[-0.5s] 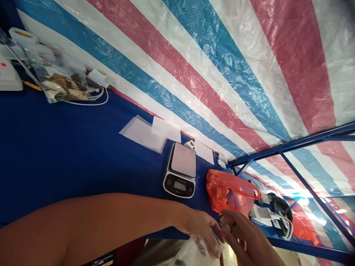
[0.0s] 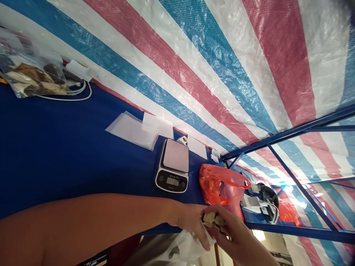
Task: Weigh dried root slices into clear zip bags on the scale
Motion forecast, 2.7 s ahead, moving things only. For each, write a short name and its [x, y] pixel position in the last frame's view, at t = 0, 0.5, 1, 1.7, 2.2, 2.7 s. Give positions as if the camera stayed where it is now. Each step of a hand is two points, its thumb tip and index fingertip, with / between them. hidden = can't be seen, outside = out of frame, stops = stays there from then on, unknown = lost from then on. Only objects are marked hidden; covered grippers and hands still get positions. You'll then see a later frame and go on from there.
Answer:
clear zip bag: [187, 248] [189, 247] [191, 246] [192, 241] [193, 236] [190, 155]
handful of dried root slices: [212, 219] [212, 217] [212, 215] [183, 242] [185, 241] [182, 151]
right hand: [210, 228]/[203, 217] [217, 232]/[202, 222] [204, 214]/[201, 216] [204, 216]/[195, 208] [201, 221]/[203, 226] [205, 157]/[204, 166]

